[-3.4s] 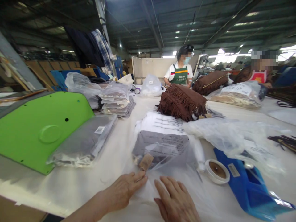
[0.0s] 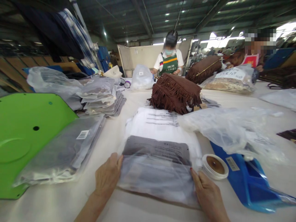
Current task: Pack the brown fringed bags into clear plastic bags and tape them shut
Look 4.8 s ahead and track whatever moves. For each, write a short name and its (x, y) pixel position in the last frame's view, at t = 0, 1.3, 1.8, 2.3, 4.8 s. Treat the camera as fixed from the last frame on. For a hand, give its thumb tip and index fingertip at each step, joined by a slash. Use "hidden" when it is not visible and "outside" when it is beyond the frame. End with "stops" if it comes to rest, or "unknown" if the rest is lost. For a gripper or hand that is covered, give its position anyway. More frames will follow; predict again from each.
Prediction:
strip of clear tape: hidden (290, 205) (283, 209) hidden hidden
left hand: (120, 157)/(115, 158) (157, 162)/(161, 148) (157, 161)/(161, 148) (159, 163)/(161, 148) unknown
right hand: (191, 171)/(197, 186) (281, 181)/(275, 192) outside/(281, 221) unknown

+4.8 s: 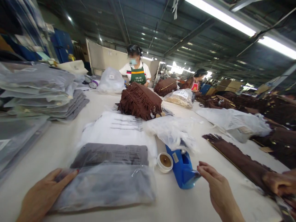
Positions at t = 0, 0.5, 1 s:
clear plastic bag with folded fringed bag inside: hidden (112, 180) (107, 171)
strip of clear tape: (195, 177) (137, 176) (66, 175)

